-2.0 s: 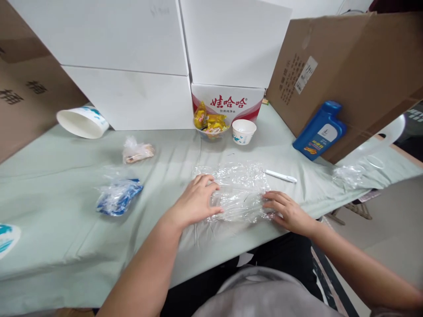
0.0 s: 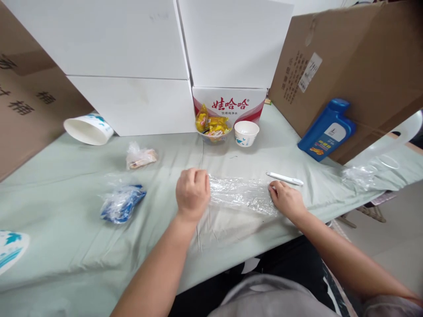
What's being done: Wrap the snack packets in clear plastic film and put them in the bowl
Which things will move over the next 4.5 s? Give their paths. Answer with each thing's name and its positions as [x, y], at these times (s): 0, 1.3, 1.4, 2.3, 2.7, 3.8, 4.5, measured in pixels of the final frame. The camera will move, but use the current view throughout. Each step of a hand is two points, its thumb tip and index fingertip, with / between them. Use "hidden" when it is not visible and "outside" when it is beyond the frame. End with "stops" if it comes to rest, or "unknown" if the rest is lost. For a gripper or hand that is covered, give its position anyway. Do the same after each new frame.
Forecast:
clear plastic film sheet: [241, 194] [254, 196] [254, 193] [251, 195] [259, 207] [247, 192] [244, 198]
left hand: [207, 178]/[208, 176] [220, 207]/[225, 211] [217, 204]/[222, 207] [211, 185]/[211, 184] [249, 218]/[251, 201] [246, 223]/[253, 204] [232, 196]/[236, 197]
right hand: [270, 187]/[270, 187] [286, 212]/[278, 209] [289, 209]/[282, 206] [287, 193]/[289, 190] [291, 212]/[291, 207] [243, 170]/[237, 168] [246, 204]/[241, 191]

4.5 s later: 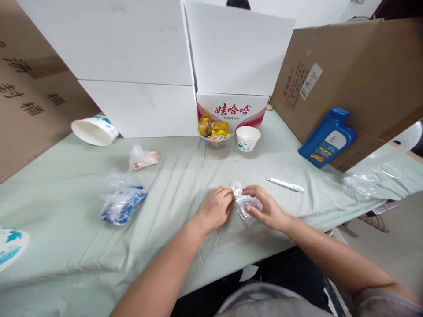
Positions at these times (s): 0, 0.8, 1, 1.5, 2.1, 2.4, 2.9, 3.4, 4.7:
clear plastic film sheet: [245, 203] [243, 202] [239, 200] [241, 201] [243, 159] [241, 139] hidden hidden hidden
clear plastic film sheet: [139, 156] [139, 156] [139, 156] [139, 156] [139, 156] [139, 156] [139, 156] [153, 160] [230, 186]
pale orange snack packet: [145, 160] [145, 160] [145, 160] [145, 160] [145, 160] [145, 160] [145, 160] [156, 164] [232, 189]
left hand: [232, 201]/[236, 202] [232, 206]/[240, 208] [228, 202]/[238, 204] [226, 206]/[237, 210] [214, 196]/[223, 196] [221, 198]/[225, 200] [223, 202]/[224, 202] [221, 214]/[224, 206] [221, 192]/[227, 180]
right hand: [246, 209]/[241, 196] [248, 197]/[242, 195] [242, 193]/[240, 191] [246, 189]/[243, 187] [252, 164]/[243, 163] [239, 134]/[243, 138] [189, 151]/[179, 137] [170, 167]/[153, 164] [243, 188]/[231, 183]

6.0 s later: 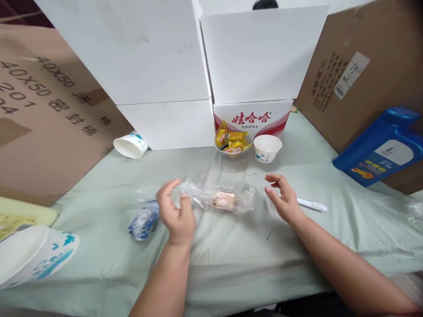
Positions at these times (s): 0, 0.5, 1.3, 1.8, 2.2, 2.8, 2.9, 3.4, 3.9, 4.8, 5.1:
clear plastic film sheet: [215, 197] [237, 209] [237, 204] [237, 216] [237, 212] [225, 210] [234, 213] [243, 212] [247, 224] [239, 214] [248, 207]
pale orange snack packet: [225, 200] [242, 202] [242, 197] [239, 189] [224, 138] [229, 140] stops
left hand: [186, 194]/[179, 180] [240, 244]/[241, 248] [232, 226]/[238, 197] [235, 243]/[234, 209] [235, 245]/[234, 210] [232, 232]/[227, 231] [235, 242]/[228, 236] [219, 246]/[224, 254] [221, 225]/[222, 217] [246, 238]/[252, 221] [244, 240]/[250, 216]
right hand: [265, 188]/[266, 177] [279, 184]/[273, 183] [248, 209]/[241, 192] [251, 192]/[243, 185] [228, 141]/[225, 135] [253, 259]/[240, 237] [271, 271]/[256, 242] [298, 240]/[288, 241] [281, 210]/[278, 212] [271, 200]/[272, 200] [280, 186]/[278, 187]

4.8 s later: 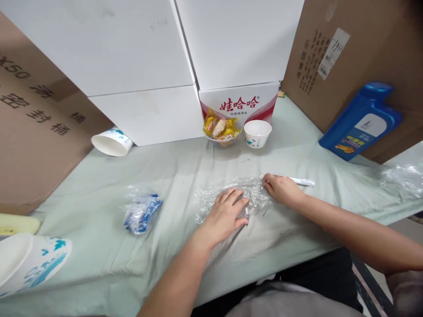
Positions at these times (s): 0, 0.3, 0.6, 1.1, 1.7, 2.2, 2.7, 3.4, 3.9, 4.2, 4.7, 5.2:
clear plastic film sheet: [236, 198] [243, 191] [240, 192] [247, 193] [244, 196] [244, 194] [246, 194] [250, 196] [250, 197] [248, 196] [252, 195] [252, 190]
left hand: [244, 219]/[248, 202] [242, 221]/[246, 199] [235, 224]/[244, 205] [221, 217]/[232, 217] [207, 188]/[208, 191] [207, 185]/[207, 184] [249, 212]/[250, 192] [251, 215]/[252, 192] [250, 214]/[247, 191] [244, 216]/[236, 187] [218, 215]/[223, 220] [218, 207]/[219, 210]
right hand: [265, 182]/[265, 182] [272, 168]/[271, 170] [267, 176]/[266, 172] [283, 193]/[276, 177] [282, 189]/[277, 183] [280, 190]/[277, 180] [282, 188]/[282, 177] [277, 176]/[273, 174] [269, 187]/[266, 177] [271, 203]/[265, 184] [295, 211]/[288, 209] [295, 193]/[289, 194]

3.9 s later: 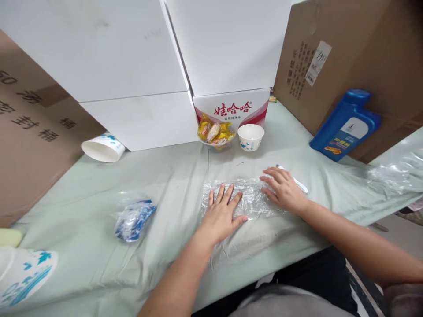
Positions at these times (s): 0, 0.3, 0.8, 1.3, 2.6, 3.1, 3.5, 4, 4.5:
clear plastic film sheet: [245, 199] [243, 198] [246, 197] [246, 192] [248, 200] [269, 216] [259, 198] [255, 196] [256, 194]
left hand: [245, 216]/[241, 193] [239, 219]/[230, 190] [212, 219]/[217, 223] [212, 210]/[214, 213] [244, 221]/[244, 198] [256, 240]/[268, 229] [250, 232]/[265, 220] [249, 227]/[261, 213] [250, 231]/[261, 221]
right hand: [263, 188]/[259, 179] [265, 204]/[259, 186] [287, 211]/[281, 210] [288, 194]/[282, 195] [280, 235]/[273, 199] [303, 254]/[290, 258] [254, 182]/[251, 183] [242, 180]/[243, 179] [249, 185]/[246, 182]

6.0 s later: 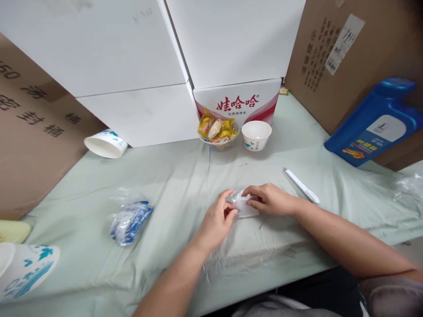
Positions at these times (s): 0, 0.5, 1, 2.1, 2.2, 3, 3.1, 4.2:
clear plastic film sheet: [243, 204] [242, 202] [245, 199] [254, 136] [249, 137] hidden hidden hidden
blue snack packet in clear film: [131, 222] [131, 222] [131, 222] [131, 222] [131, 222] [129, 226] [137, 216] [244, 191]
white utility knife: [301, 185] [301, 185] [301, 185] [301, 185] [301, 185] [301, 185] [301, 185] [278, 184]
left hand: [234, 210]/[234, 192] [232, 205]/[231, 194] [242, 216]/[249, 209] [234, 215]/[234, 211] [236, 216]/[234, 212] unknown
right hand: [249, 202]/[242, 197] [245, 194]/[243, 189] [252, 185]/[250, 181] [256, 139]/[250, 138] [250, 131]/[254, 133] [139, 226]/[130, 229] [149, 216]/[145, 218] [284, 188]/[273, 180]

